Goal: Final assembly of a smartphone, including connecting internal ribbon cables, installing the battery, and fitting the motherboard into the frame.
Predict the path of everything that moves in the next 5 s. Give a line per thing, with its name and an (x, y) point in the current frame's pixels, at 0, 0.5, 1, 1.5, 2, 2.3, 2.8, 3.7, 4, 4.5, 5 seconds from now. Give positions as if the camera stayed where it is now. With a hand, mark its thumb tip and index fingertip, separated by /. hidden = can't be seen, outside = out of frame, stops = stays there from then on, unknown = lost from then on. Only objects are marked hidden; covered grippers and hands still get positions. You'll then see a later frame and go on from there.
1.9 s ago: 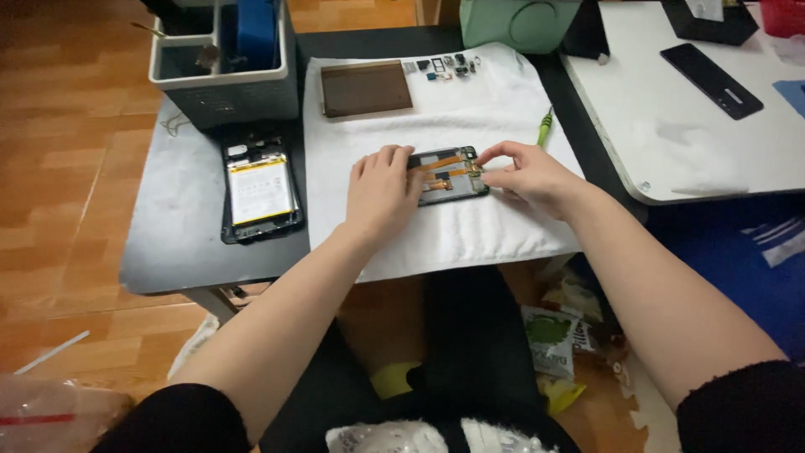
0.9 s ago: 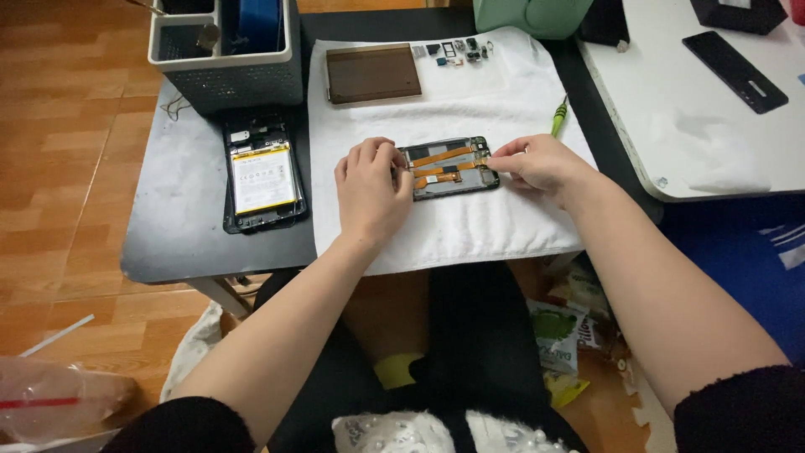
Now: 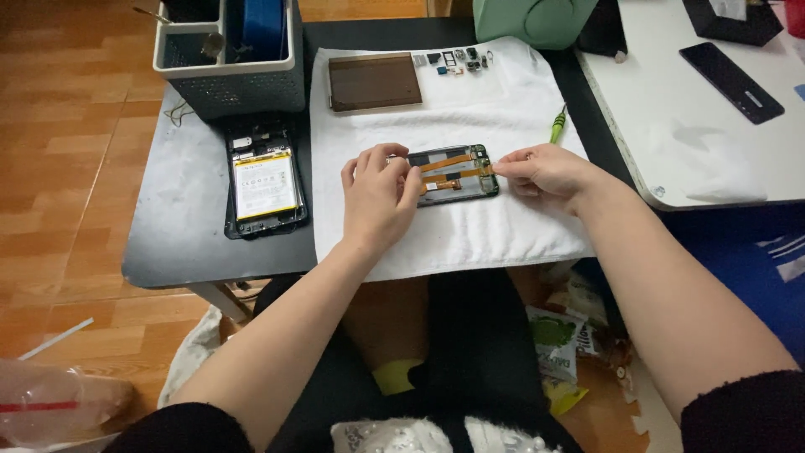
orange ribbon cable with black band: (454, 175) (441, 161) (473, 81) (468, 80) (474, 91) stops
left hand: (415, 170)/(411, 189) (402, 152)/(397, 167) (439, 81)/(432, 93) (438, 81)/(431, 91) (437, 94)/(434, 96) (436, 94)/(438, 89) (427, 95)/(425, 94) (405, 172)/(403, 166) (410, 162)/(407, 160) (409, 170)/(407, 163) (407, 176)/(406, 166)
right hand: (493, 173)/(493, 175) (503, 157)/(500, 161) (504, 157)/(501, 163) (508, 153)/(504, 160) (505, 154)/(500, 162) (504, 155)/(500, 163) (502, 159)/(498, 168) (495, 170)/(496, 167) (493, 170)/(495, 163) (481, 163)/(475, 155) (474, 160)/(473, 155)

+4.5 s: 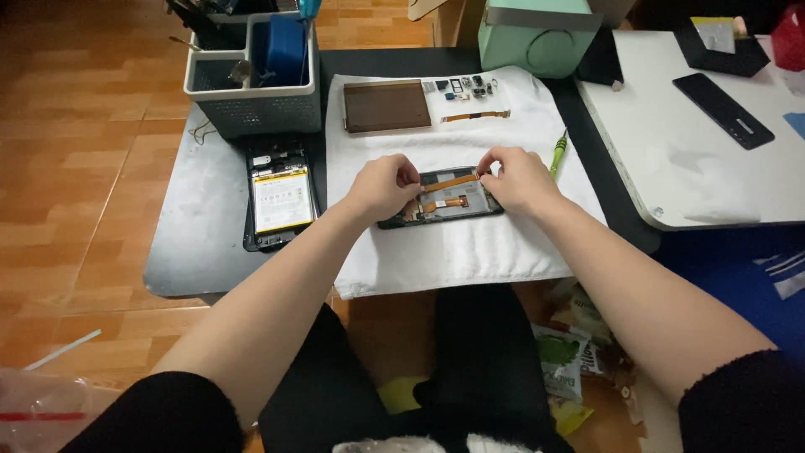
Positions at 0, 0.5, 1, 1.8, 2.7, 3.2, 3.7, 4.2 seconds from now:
plain orange ribbon cable: (449, 182) (448, 182) (448, 182) (456, 160) (481, 111) stops
left hand: (418, 188)/(416, 182) (416, 194)/(414, 184) (415, 194)/(413, 183) (417, 168)/(420, 158) (444, 119)/(447, 104) (448, 116)/(451, 102) (445, 119)/(449, 107) (445, 123)/(452, 111)
right hand: (486, 183)/(480, 175) (479, 179)/(479, 175) (478, 179)/(483, 176) (497, 166)/(497, 156) (509, 170)/(507, 170) stops

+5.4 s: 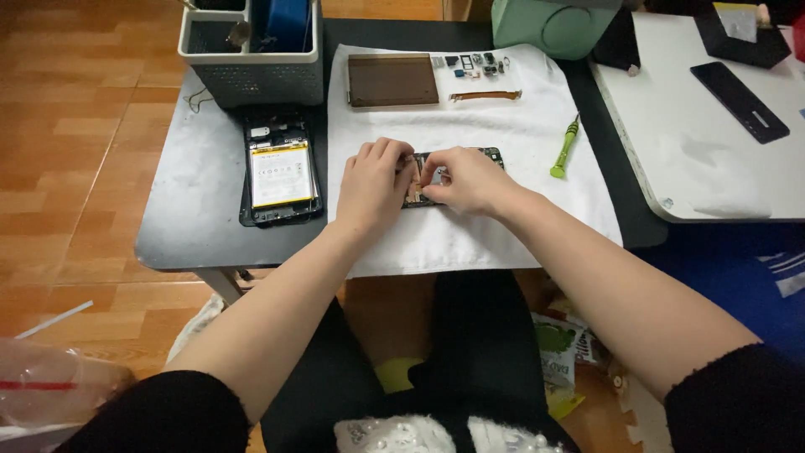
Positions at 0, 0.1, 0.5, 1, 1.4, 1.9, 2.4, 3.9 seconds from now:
open smartphone frame with circuit boards: (434, 179) (434, 178) (434, 177) (433, 177) (435, 176) (449, 175) (445, 164) (447, 134)
silver-backed display panel with flex cable: hidden hidden hidden hidden hidden hidden (472, 195) (609, 145)
left hand: (409, 167)/(408, 157) (409, 165)/(408, 156) (408, 168)/(407, 155) (409, 166)/(409, 156) (445, 197)/(423, 146) (454, 206)/(450, 127) (448, 197)/(442, 120) (441, 169)/(422, 103)
right hand: (429, 193)/(424, 187) (429, 193)/(424, 187) (416, 192)/(423, 187) (417, 190)/(427, 185) (446, 170)/(456, 176) (496, 158)/(496, 162) (489, 141)/(495, 137) (680, 136)/(703, 152)

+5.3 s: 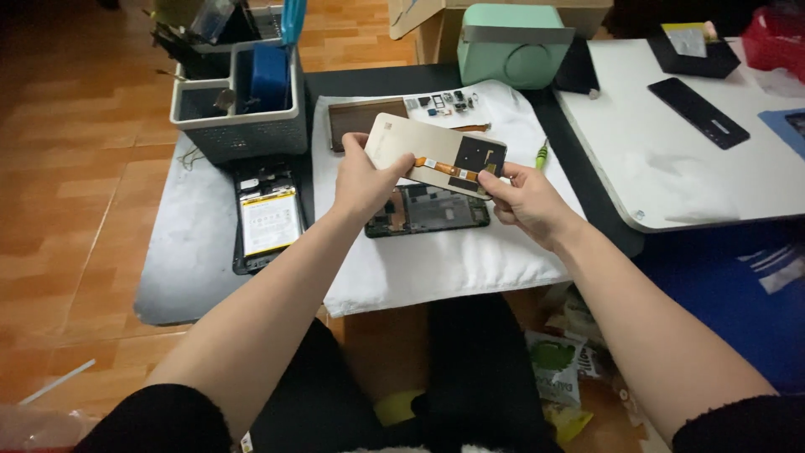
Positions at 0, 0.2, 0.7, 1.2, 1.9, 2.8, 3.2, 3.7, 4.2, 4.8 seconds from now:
silver-backed display panel with flex cable: (435, 156) (455, 155) (449, 159) (463, 182) (261, 216) (253, 216) stops
left hand: (420, 156)/(371, 143) (425, 153)/(389, 141) (424, 157)/(425, 167) (441, 163)/(438, 180) (230, 203)/(226, 203) (327, 183)/(332, 169) (408, 235)/(383, 175) (411, 229)/(370, 170) (351, 205)/(348, 172) (360, 204)/(354, 174)
right hand: (476, 172)/(479, 181) (493, 171)/(495, 178) (488, 180)/(495, 200) (485, 193)/(498, 218) (430, 194)/(416, 196) (504, 165)/(486, 173) (481, 212)/(490, 206) (449, 198)/(449, 190) (385, 194)/(381, 188) (374, 195)/(374, 191)

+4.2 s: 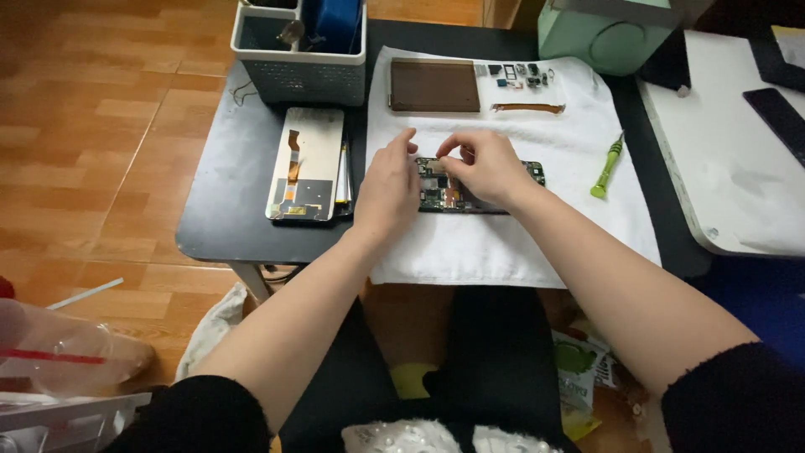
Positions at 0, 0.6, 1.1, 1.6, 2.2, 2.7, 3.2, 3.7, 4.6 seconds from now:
thin antenna wire: hidden hidden hidden hidden hidden (462, 145) (509, 132) (489, 148) (493, 149)
left hand: (408, 170)/(411, 134) (416, 169)/(416, 137) (419, 161)/(418, 152) (421, 160)/(420, 153) (419, 162)/(423, 158) (422, 164)/(425, 161) (502, 134)/(505, 134) (453, 126)/(449, 126) (449, 110)/(448, 116)
right hand: (445, 164)/(441, 156) (429, 163)/(430, 159) (428, 161)/(430, 163) (430, 156)/(431, 159) (442, 153)/(443, 155) (475, 134)/(472, 139) (520, 130)/(518, 126) (530, 181)/(525, 163) (532, 186)/(529, 169)

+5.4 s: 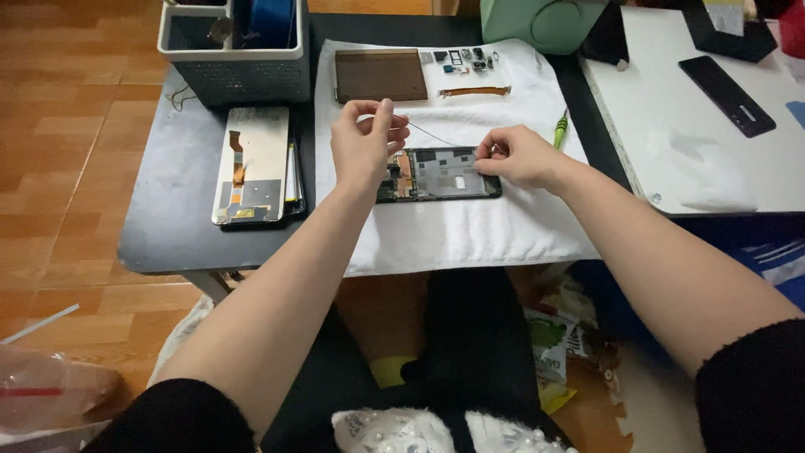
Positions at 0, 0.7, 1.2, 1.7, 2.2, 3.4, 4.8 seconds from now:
thin antenna wire: (435, 136) (428, 140) (432, 138) (474, 139) (468, 98) (496, 94) (486, 100)
left hand: (387, 100)/(386, 107) (468, 184)/(477, 168) (471, 186)/(475, 168) (475, 149)/(473, 141) (406, 108)/(407, 114) (446, 99)/(445, 120) (368, 169)/(377, 129)
right hand: (477, 173)/(479, 164) (482, 173)/(488, 167) (485, 169)/(486, 167) (482, 153)/(485, 151) (520, 109)/(519, 106) (530, 74)/(541, 94) (495, 121)/(490, 116)

